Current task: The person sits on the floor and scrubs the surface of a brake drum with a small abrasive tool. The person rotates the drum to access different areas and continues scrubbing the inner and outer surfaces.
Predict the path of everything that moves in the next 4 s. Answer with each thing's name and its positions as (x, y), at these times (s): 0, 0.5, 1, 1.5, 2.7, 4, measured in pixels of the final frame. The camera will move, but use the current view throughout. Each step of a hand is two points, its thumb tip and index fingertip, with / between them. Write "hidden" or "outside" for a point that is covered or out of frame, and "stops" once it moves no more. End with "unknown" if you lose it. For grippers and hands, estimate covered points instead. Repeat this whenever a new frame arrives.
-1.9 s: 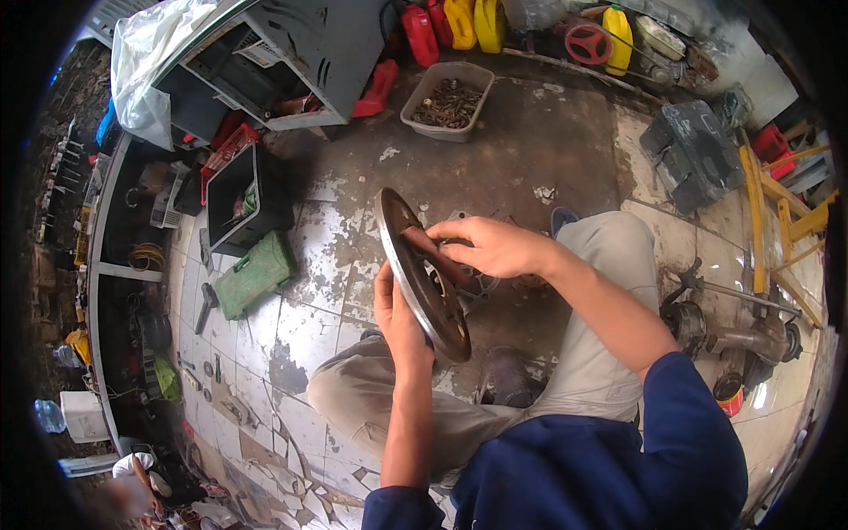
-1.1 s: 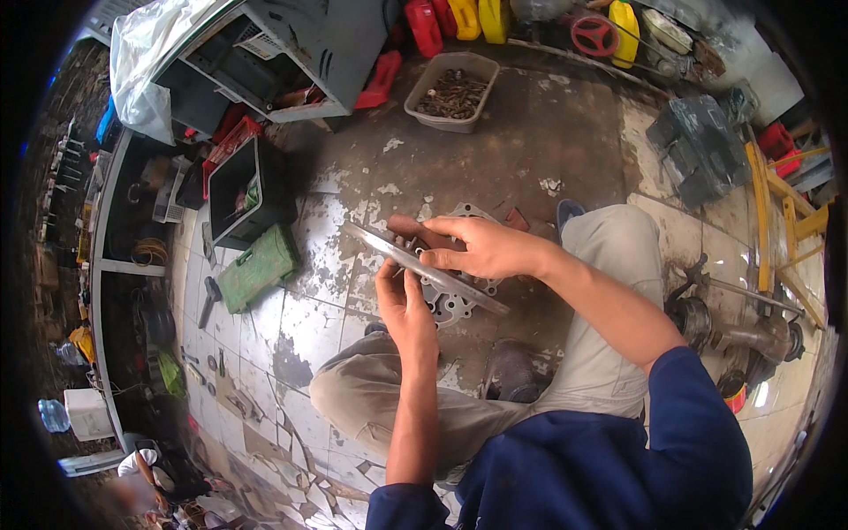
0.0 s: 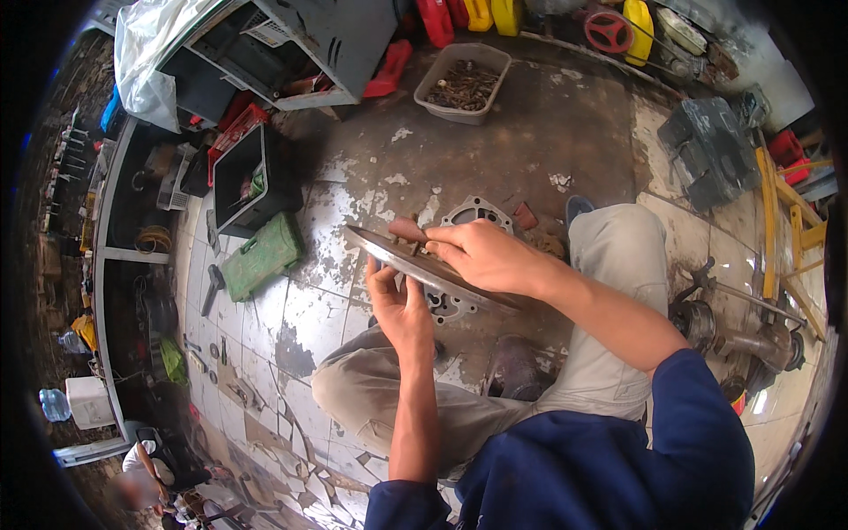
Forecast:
reddish sandpaper piece: (408, 231) (422, 219) stops
right hand: (431, 248)/(423, 241) (444, 231)/(441, 230) (445, 248)/(438, 243) (445, 237)/(434, 223) (443, 240)/(434, 222) (443, 245)/(438, 228)

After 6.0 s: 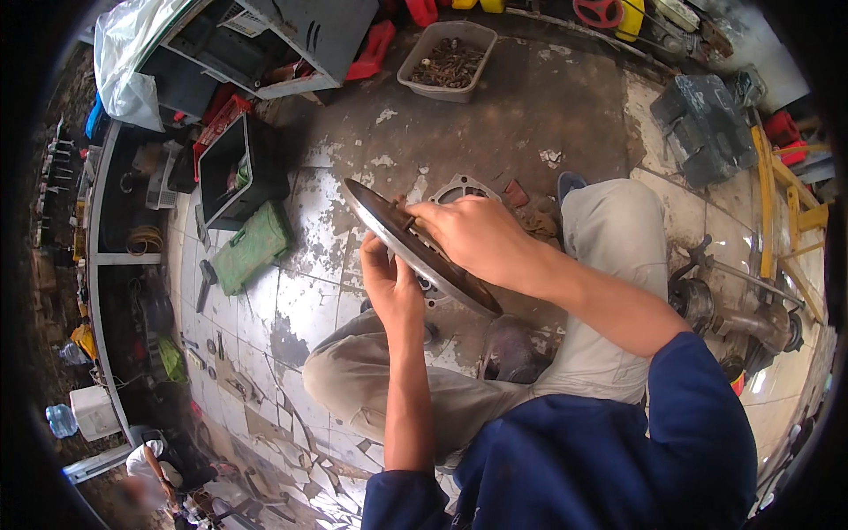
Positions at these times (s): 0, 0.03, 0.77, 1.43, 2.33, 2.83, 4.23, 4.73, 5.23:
right hand: (420, 228)/(414, 206) (420, 228)/(414, 206) (421, 223)/(415, 204) (421, 230)/(405, 204) (422, 229)/(411, 206) (419, 233)/(407, 203) (419, 214)/(401, 188) (420, 225)/(411, 195) (424, 220)/(409, 190)

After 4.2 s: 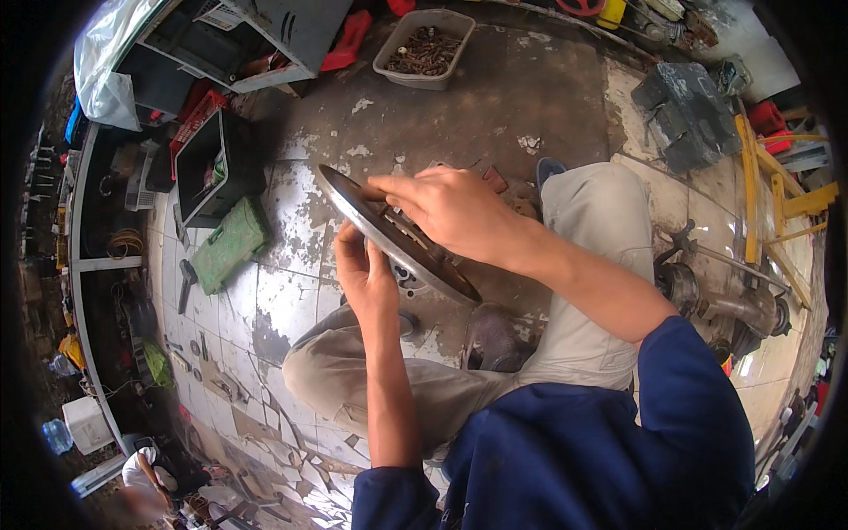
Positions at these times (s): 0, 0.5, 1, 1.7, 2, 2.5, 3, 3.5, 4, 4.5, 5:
reddish sandpaper piece: (374, 192) (374, 197) (377, 194) (372, 196) (380, 199) (375, 195) (381, 195) (382, 199) (381, 194) (397, 192) (391, 180)
left hand: (371, 234)/(363, 220) (371, 231)/(364, 218) (372, 234)/(364, 221) (367, 234)/(361, 222) (365, 236)/(359, 225) (371, 235)/(364, 224) (365, 234)/(360, 226) (368, 238)/(360, 226) (365, 238)/(361, 227) (390, 225)/(375, 214) (391, 224)/(379, 211)
right hand: (393, 207)/(373, 181) (394, 219)/(385, 189) (398, 214)/(382, 183) (392, 215)/(371, 180) (386, 213)/(376, 179) (389, 206)/(377, 186) (391, 231)/(391, 220) (401, 232)/(398, 218) (400, 228)/(395, 215) (420, 213)/(396, 187) (412, 202)/(405, 188)

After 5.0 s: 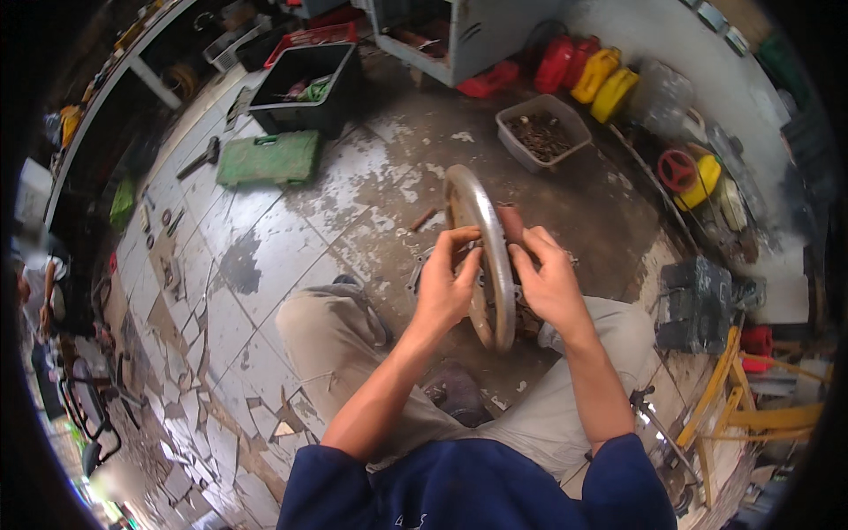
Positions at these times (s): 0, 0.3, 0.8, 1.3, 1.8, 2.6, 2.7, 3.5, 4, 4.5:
reddish sandpaper piece: (510, 221) (510, 222) (498, 224) (494, 226) stops
left hand: (479, 251)/(475, 234) (472, 251)/(470, 239) (456, 246)/(455, 239) stops
right hand: (516, 248)/(514, 234) (512, 248)/(510, 234) (503, 250)/(496, 238) (499, 256)/(495, 238) (497, 256)/(491, 236) (498, 252)/(491, 231) stops

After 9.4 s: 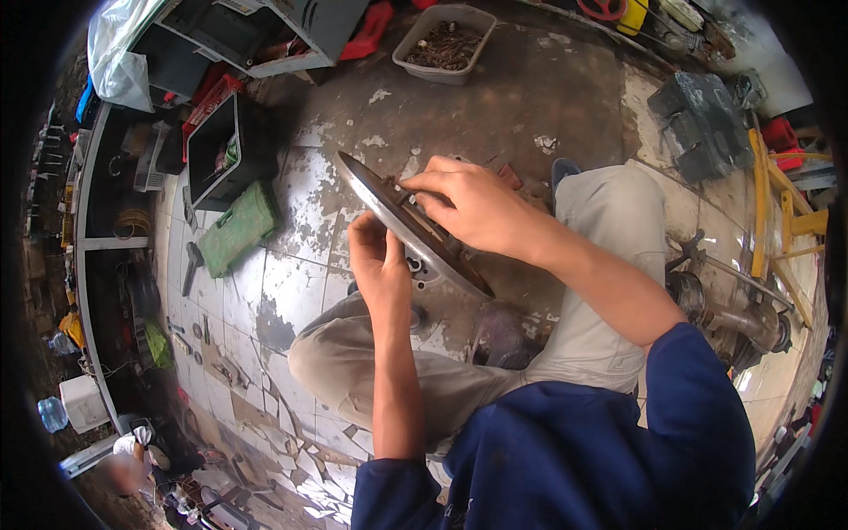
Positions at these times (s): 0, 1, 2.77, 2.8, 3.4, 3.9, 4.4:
reddish sandpaper piece: (396, 183) (393, 184) (391, 183) (388, 184) (391, 174) (380, 187) (377, 185)
right hand: (423, 198)/(407, 184) (421, 200)/(406, 184) (420, 199)/(403, 184) (419, 202)/(404, 187) (405, 217)/(377, 190) (399, 214)/(376, 186) (402, 210)/(377, 183)

